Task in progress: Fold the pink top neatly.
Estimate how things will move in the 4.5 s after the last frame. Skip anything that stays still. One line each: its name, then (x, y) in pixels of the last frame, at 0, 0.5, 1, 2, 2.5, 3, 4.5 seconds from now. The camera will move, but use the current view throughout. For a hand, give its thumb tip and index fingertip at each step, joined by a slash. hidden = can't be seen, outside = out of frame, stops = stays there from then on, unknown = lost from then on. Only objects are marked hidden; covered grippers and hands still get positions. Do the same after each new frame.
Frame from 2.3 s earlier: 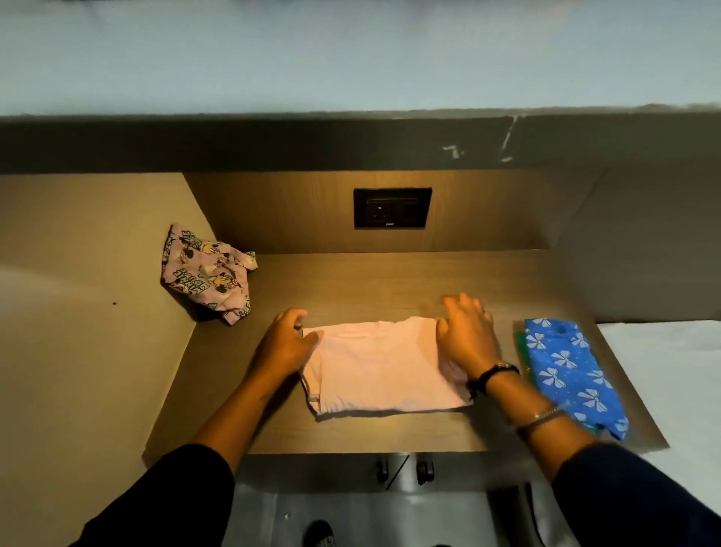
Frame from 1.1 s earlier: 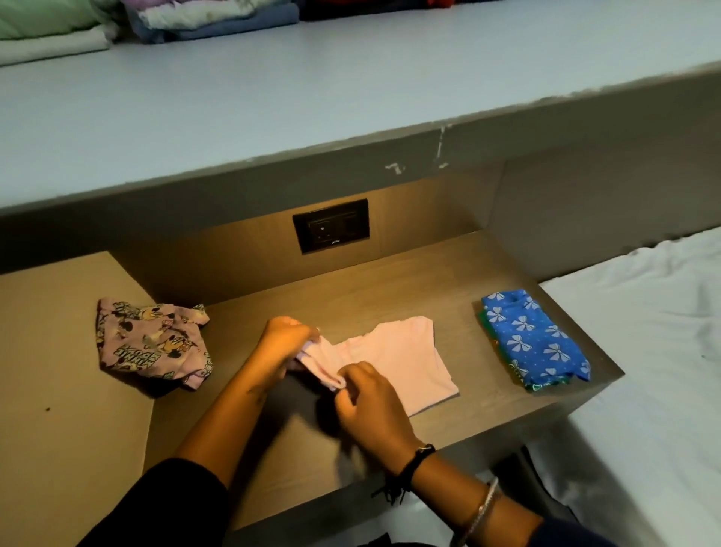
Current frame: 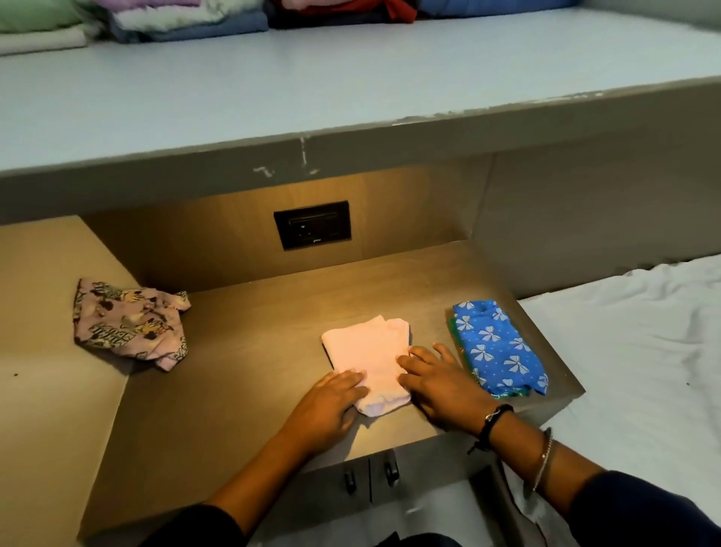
plain pink top: (370, 361) (355, 408) (342, 415) (338, 430) (412, 400) (520, 334) (466, 345)
left hand: (361, 406)/(370, 380) (321, 392)/(324, 386) (330, 379)/(323, 393) (340, 422)/(349, 423) (393, 381)/(395, 359) (488, 336)/(464, 315) (154, 331)/(120, 306)
right hand: (410, 394)/(398, 378) (388, 373)/(391, 389) (374, 399)/(386, 356) (353, 407)/(366, 396) (405, 378)/(405, 364) (504, 321)/(508, 320) (281, 346)/(285, 327)

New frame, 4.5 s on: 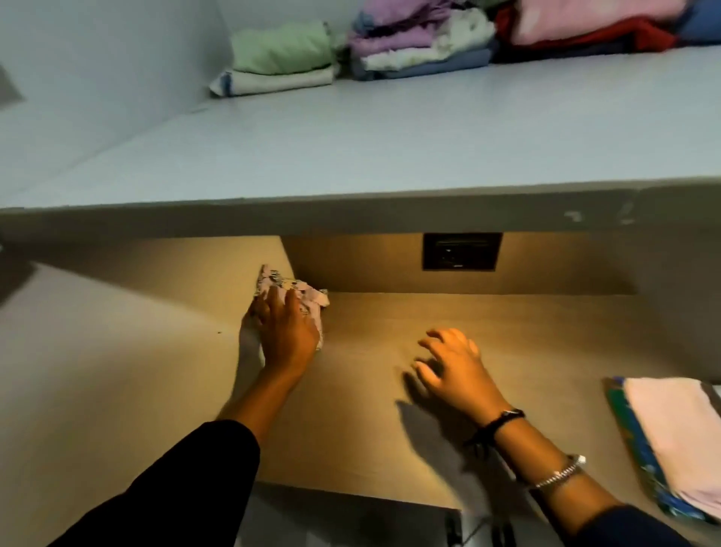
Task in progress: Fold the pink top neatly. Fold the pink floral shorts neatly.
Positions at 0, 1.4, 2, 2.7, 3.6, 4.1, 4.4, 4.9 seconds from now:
pink printed shorts: (293, 302) (423, 378) (437, 398) (436, 383) (464, 361) (460, 368) (462, 304) (463, 453)
left hand: (309, 321)/(289, 293) (375, 319)/(372, 317) (369, 343)/(351, 331) (394, 425)/(403, 398) (441, 329)/(463, 303) (440, 332)/(444, 326) (442, 317)/(443, 303) (449, 530)/(448, 448)
right hand: (418, 365)/(422, 347) (466, 344)/(477, 355) (474, 323)/(484, 301) (469, 452)/(470, 444) (479, 341)/(462, 317) (499, 326)/(479, 318) (503, 314)/(483, 300) (497, 464)/(488, 455)

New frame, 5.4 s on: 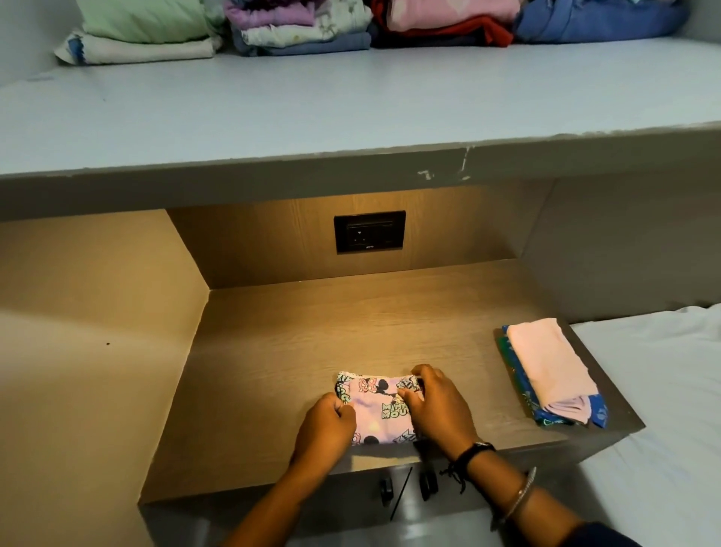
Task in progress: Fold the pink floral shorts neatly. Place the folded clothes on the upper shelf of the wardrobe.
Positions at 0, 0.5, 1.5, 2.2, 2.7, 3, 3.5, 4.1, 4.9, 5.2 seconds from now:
pink printed shorts: (380, 408) (375, 409) (485, 353) (540, 364) (544, 396) (623, 377) outside outside outside outside
folded blue floral and green clothes: (526, 389) (526, 389) (526, 389) (552, 419) (560, 463) (594, 261) outside (673, 64) (681, 49) (681, 49)
left hand: (344, 403)/(344, 419) (348, 400)/(340, 394) (480, 340)/(475, 330) (554, 350)/(546, 359) (596, 407)/(562, 375) outside/(700, 341) outside outside outside unknown
right hand: (402, 388)/(410, 374) (389, 407)/(387, 377) (510, 345)/(518, 342) (567, 352)/(557, 363) (595, 393)/(556, 378) outside outside outside outside unknown

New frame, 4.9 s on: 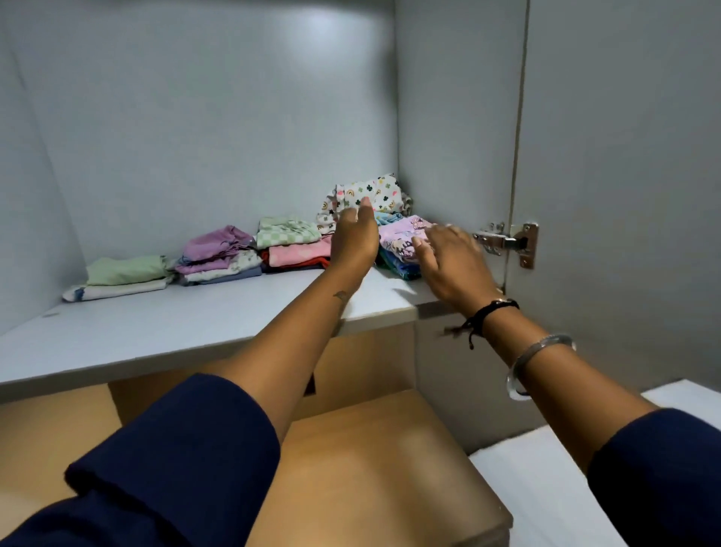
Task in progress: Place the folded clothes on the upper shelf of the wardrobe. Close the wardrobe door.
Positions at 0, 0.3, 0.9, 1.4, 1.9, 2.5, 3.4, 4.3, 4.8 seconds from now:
pink printed shorts: (404, 237) (427, 240) (427, 240) (427, 240) hidden hidden hidden hidden hidden
wooden wardrobe door: (625, 180) (625, 180) (625, 180) outside (513, 33) (409, 58) (408, 153) outside outside
left hand: (364, 197)/(362, 210) (419, 203)/(364, 159) unknown
right hand: (419, 241)/(426, 237) (490, 337)/(494, 279) outside outside outside (297, 336)/(360, 230) (267, 293)/(314, 225) unknown

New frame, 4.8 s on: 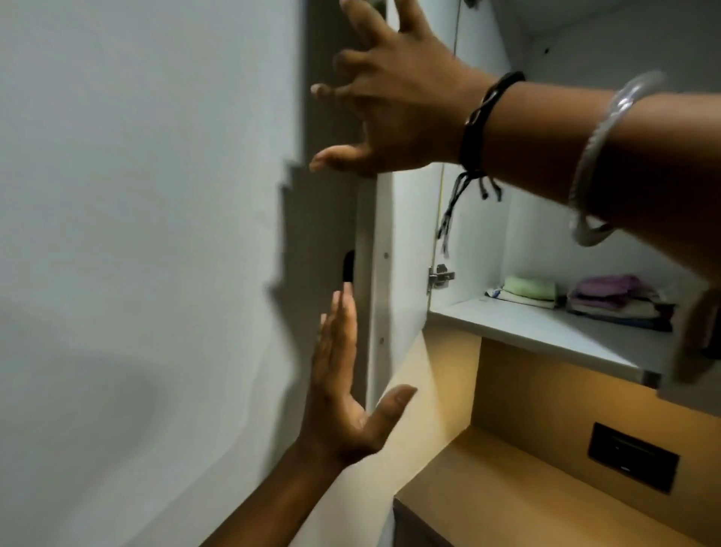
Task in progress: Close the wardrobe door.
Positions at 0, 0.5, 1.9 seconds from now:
wooden wardrobe door: (394, 192) (551, 181) (545, 210)
left hand: (409, 369)/(348, 290) (591, 350)/(522, 281) (652, 333)/(567, 274)

